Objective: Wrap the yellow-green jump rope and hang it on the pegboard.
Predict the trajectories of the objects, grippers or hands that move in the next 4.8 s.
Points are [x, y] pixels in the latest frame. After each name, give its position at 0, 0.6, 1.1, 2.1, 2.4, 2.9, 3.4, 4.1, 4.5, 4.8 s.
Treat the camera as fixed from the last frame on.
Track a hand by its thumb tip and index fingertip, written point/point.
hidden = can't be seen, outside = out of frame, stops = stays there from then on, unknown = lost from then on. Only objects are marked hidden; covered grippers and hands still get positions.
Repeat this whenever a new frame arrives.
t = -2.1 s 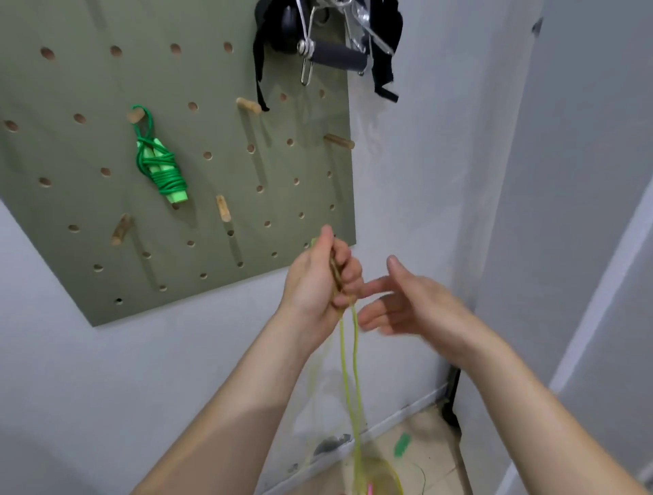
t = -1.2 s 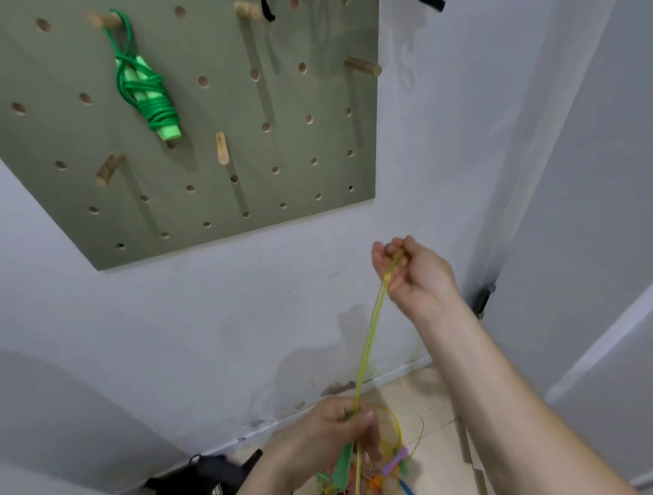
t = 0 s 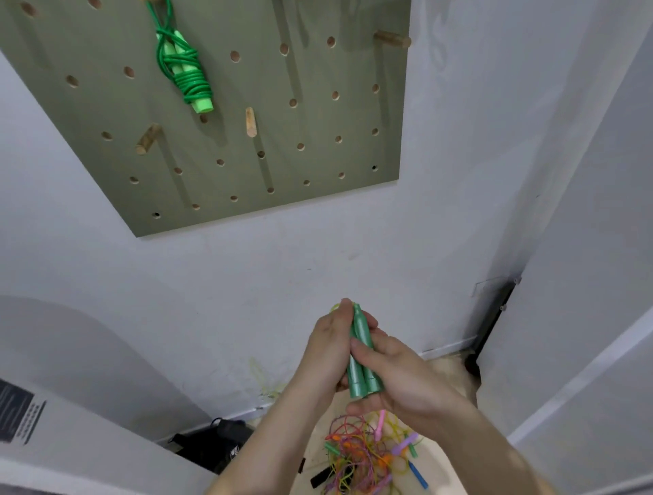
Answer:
yellow-green jump rope with green handles: [361, 352] [366, 343] [380, 318] [387, 300] [394, 292] [397, 297] [387, 316] [364, 319] [382, 275] [394, 269]
left hand: [349, 297]/[377, 326] [360, 297]/[376, 325] [360, 270]/[386, 292] [333, 297]/[331, 268] [366, 260]/[379, 273] [353, 313]/[380, 291] [345, 324]/[378, 310] [360, 306]/[372, 291] [377, 279]/[380, 286] [366, 312]/[372, 292]
right hand: [346, 337]/[331, 336] [339, 351]/[353, 360] [373, 325]/[366, 340] [376, 313]/[382, 332] [395, 299]/[387, 321] [382, 310]/[394, 317] [355, 326]/[368, 312] [357, 325]/[374, 330] [377, 286]/[382, 303] [389, 278]/[413, 291]

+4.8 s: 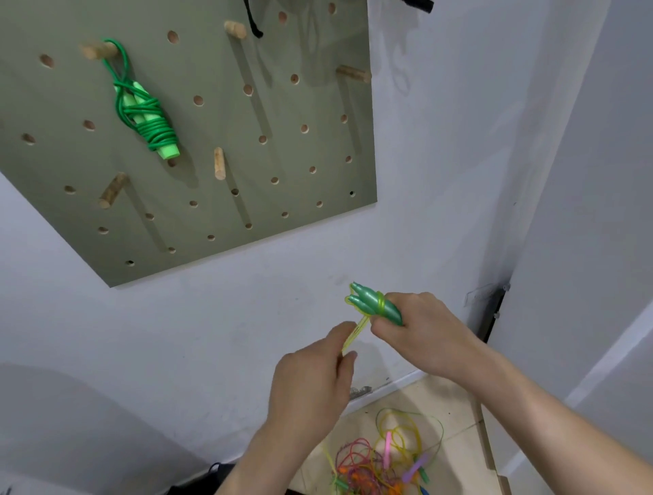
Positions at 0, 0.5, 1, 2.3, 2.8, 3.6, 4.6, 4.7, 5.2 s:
yellow-green jump rope with green handles: [377, 305] [360, 355] [361, 337] [350, 312] [348, 353] [332, 295] [325, 380] [329, 393] [330, 402]
left hand: [353, 353]/[357, 331] [337, 344]/[344, 348] [368, 333]/[357, 324] [324, 358]/[336, 353] [343, 327]/[346, 319] [330, 316]/[342, 325] [310, 398]/[295, 400] [316, 396]/[300, 401] [320, 358]/[317, 377]
right hand: [373, 316]/[398, 328] [363, 364]/[379, 347] [375, 357]/[393, 343] [347, 320]/[364, 313] [333, 302]/[353, 342] [355, 265]/[354, 292] [314, 320]/[340, 339] [318, 331]/[345, 350] [310, 329]/[335, 364]

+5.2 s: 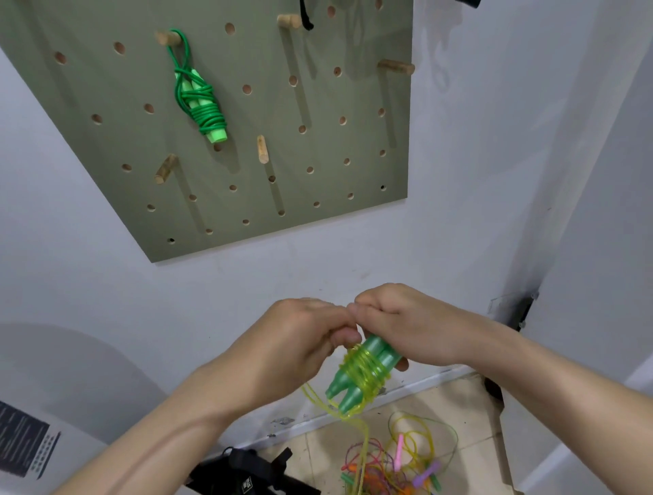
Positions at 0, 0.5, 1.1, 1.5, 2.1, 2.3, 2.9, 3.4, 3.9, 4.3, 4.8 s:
yellow-green jump rope with green handles: [364, 369] [343, 336] [342, 287] [351, 322] [329, 327] [337, 290] [338, 310] [328, 328] [332, 284] [335, 298] [320, 326]
left hand: [357, 327]/[353, 345] [352, 318]/[350, 336] [357, 330]/[366, 313] [337, 341]/[320, 353] [346, 310]/[345, 314] [341, 316]/[356, 327] [331, 355]/[321, 352] [334, 294]/[335, 297] [350, 312]/[359, 319] [326, 327]/[310, 338] [327, 287]/[324, 300]
right hand: [347, 302]/[368, 336] [341, 278]/[368, 304] [358, 288]/[358, 278] [344, 317]/[338, 298] [353, 304]/[347, 298] [353, 288]/[359, 282] [334, 307]/[336, 298] [346, 289]/[331, 291] [352, 275]/[354, 272] [333, 291]/[336, 287] [326, 279]/[316, 284]

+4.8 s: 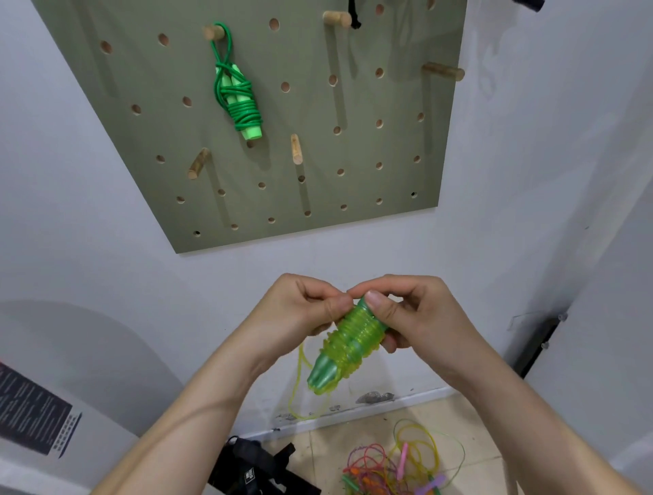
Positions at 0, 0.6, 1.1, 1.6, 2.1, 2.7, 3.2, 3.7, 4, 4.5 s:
yellow-green jump rope with green handles: [350, 342] [358, 290] [354, 311] [358, 299] [350, 285] [370, 304] [353, 328] [341, 341] [346, 356] [368, 365]
left hand: [359, 302]/[355, 315] [363, 335]/[365, 328] [338, 304]/[312, 317] [346, 275]/[344, 315] [340, 284]/[342, 328] [345, 310]/[359, 299] [326, 338]/[332, 343] [315, 331]/[320, 336] [341, 346]/[325, 342] [320, 373]/[338, 369]
right hand: [359, 294]/[348, 298] [384, 274]/[374, 275] [366, 288]/[353, 284] [377, 267]/[364, 270] [372, 289]/[383, 282] [344, 296]/[345, 293] [333, 339]/[349, 317] [329, 354]/[345, 338] [330, 362]/[343, 342] [354, 383]/[375, 370]

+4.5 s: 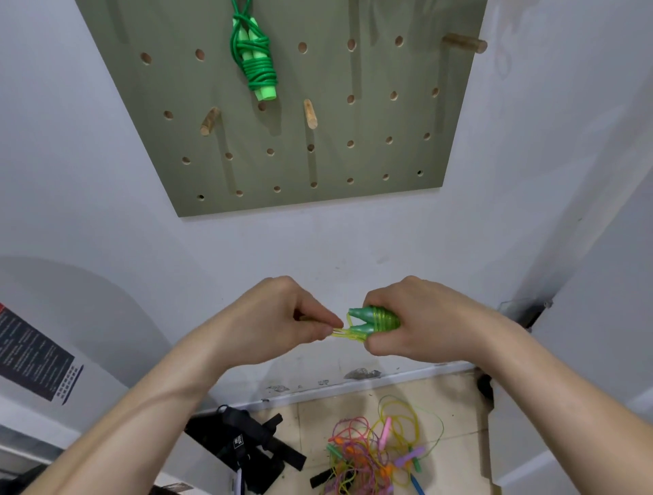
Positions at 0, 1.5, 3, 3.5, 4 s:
yellow-green jump rope with green handles: [377, 322] [412, 307] [398, 313] [431, 287] [402, 314]
left hand: [331, 328]/[349, 325] [383, 301]/[388, 295] [375, 301]/[386, 291] [390, 282]/[387, 255] [342, 277]/[373, 267]
right hand: [364, 338]/[384, 328] [389, 317]/[395, 324] [366, 330]/[368, 327] [394, 318]/[415, 268] [372, 320]/[389, 304]

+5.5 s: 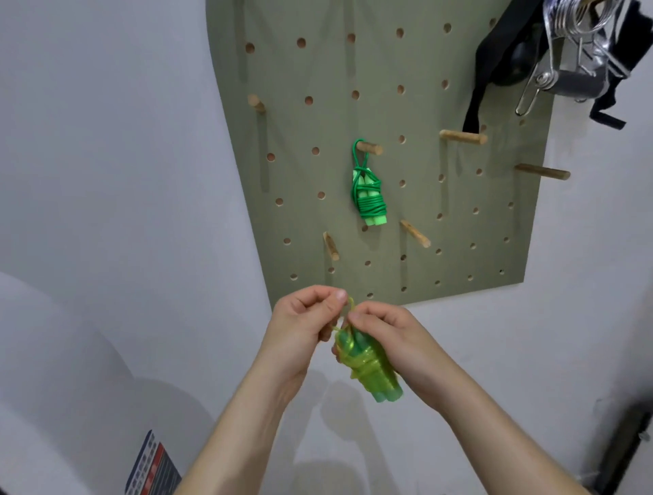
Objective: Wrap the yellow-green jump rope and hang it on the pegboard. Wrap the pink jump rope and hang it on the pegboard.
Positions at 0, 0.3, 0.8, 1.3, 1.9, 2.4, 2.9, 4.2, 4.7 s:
yellow-green jump rope with green handles: [367, 360] [356, 298] [340, 282] [335, 276] [337, 271] stops
pink jump rope: outside outside outside outside outside outside outside [547, 430] [637, 409]
left hand: [348, 295]/[350, 304] [334, 244]/[337, 248] [330, 236]/[330, 238] [326, 234]/[330, 231] [359, 333]/[374, 333] outside outside [487, 439]/[506, 430] [609, 435]/[620, 428]
right hand: [348, 313]/[345, 333] [345, 259]/[341, 269] [337, 251]/[332, 255] [335, 246]/[343, 256] [392, 337]/[386, 343] outside outside [562, 371]/[556, 397] outside/[645, 303]

